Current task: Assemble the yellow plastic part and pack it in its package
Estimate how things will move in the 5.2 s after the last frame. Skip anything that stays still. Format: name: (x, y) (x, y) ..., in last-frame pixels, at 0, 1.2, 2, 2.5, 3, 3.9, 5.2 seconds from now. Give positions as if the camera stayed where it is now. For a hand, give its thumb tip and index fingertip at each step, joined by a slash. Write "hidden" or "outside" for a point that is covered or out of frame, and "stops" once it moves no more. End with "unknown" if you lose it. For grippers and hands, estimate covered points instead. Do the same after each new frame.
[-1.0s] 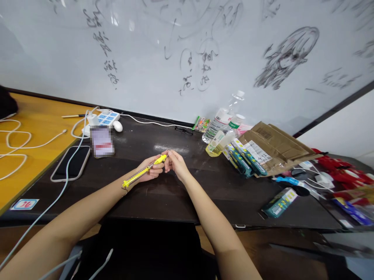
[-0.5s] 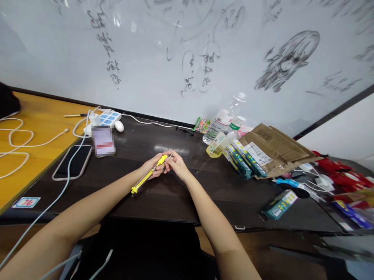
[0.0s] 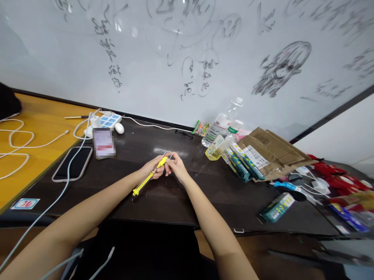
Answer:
yellow plastic spring scale: (151, 175) (161, 181) (180, 165) (188, 167) (188, 166) (178, 175) (175, 172)
left hand: (164, 157)/(170, 157) (172, 173)/(170, 156) (172, 176)/(173, 161) (170, 176)/(179, 171) (168, 180)/(171, 183) (176, 181)/(173, 179) (175, 181)/(168, 180)
right hand: (166, 159)/(166, 157) (172, 154)/(169, 164) (202, 150)/(194, 158) (212, 152)/(200, 159) (208, 152)/(200, 159) (194, 148)/(187, 157) (188, 149)/(191, 157)

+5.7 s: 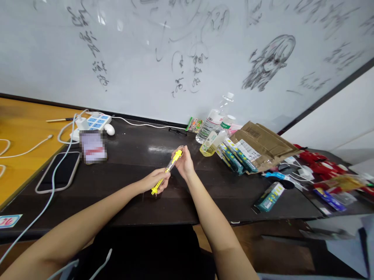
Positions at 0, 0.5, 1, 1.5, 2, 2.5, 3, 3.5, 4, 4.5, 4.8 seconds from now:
yellow plastic spring scale: (167, 171) (166, 171) (178, 160) (187, 163) (189, 170) (183, 170) (187, 169) (182, 169) (185, 165) (181, 167) (191, 166)
left hand: (171, 173)/(167, 178) (171, 170)/(168, 178) (171, 176)/(170, 165) (174, 189)/(179, 182) (171, 199)/(169, 213) (173, 202)/(177, 207) (174, 188)/(170, 187) (175, 186)/(171, 193) (175, 182)/(174, 185) (174, 182)/(173, 188) (175, 186)/(174, 193)
right hand: (185, 145)/(180, 153) (180, 148)/(179, 152) (194, 145)/(189, 151) (203, 148)/(197, 152) (203, 151)/(198, 154) (196, 148)/(191, 155) (201, 148)/(196, 151) (190, 149)/(188, 154) (196, 146)/(191, 156) (187, 147)/(184, 158) (206, 145)/(200, 155)

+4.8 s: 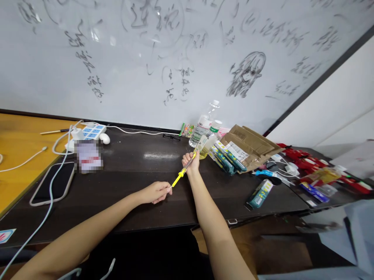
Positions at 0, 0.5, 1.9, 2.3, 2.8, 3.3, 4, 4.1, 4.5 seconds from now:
yellow plastic spring scale: (185, 169) (175, 171) (173, 171) (171, 172) (169, 173) stops
left hand: (171, 189)/(170, 196) (171, 192)/(170, 199) (169, 190)/(168, 196) (169, 191)/(166, 187) (167, 192)/(163, 191) stops
right hand: (199, 148)/(193, 159) (180, 151)/(175, 162) (179, 152)/(174, 164) (176, 152)/(172, 163) (170, 154)/(165, 162) (166, 162)/(168, 164) (171, 158)/(172, 158) (175, 158)/(176, 157) (250, 186)/(264, 187)

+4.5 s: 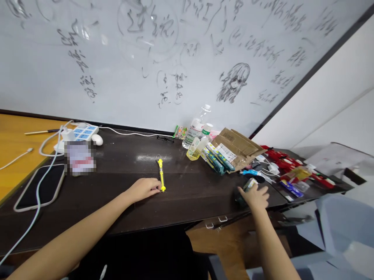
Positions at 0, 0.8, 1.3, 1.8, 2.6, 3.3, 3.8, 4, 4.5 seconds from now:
yellow plastic spring scale: (162, 176) (158, 171) (155, 168) (156, 166) (150, 178) (148, 178) (143, 168) (139, 168) (139, 167)
teal and white package box: (247, 190) (190, 162) (176, 163) (179, 162) (172, 168) (172, 165) (164, 169) (165, 167) (164, 166)
left hand: (160, 190)/(160, 191) (161, 189)/(157, 185) (143, 166)/(143, 167) (146, 167)/(145, 168) (155, 181)/(158, 174) (154, 181)/(158, 173) (148, 169)/(149, 159) (146, 167)/(145, 157) (146, 165)/(146, 159)
right hand: (238, 185)/(251, 184) (188, 171)/(191, 161) (173, 162)/(172, 161) (173, 162)/(173, 159) (166, 171)/(162, 167) (166, 165)/(167, 160) (161, 175)/(161, 169) (164, 172)/(164, 167) (163, 172)/(164, 166)

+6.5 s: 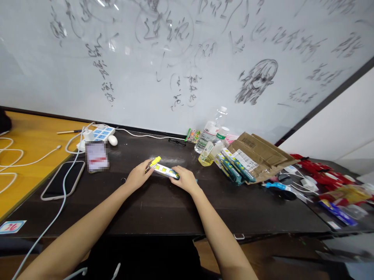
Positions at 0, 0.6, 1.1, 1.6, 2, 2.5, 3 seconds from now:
left hand: (153, 168)/(154, 161) (153, 173)/(154, 166) (152, 172)/(155, 163) (151, 170)/(152, 161) (150, 172)/(152, 163) (149, 175)/(154, 166) (151, 177)/(156, 167)
right hand: (172, 178)/(170, 172) (171, 180)/(170, 175) (172, 179)/(171, 172) (175, 175)/(175, 169) (180, 171)/(177, 165) stops

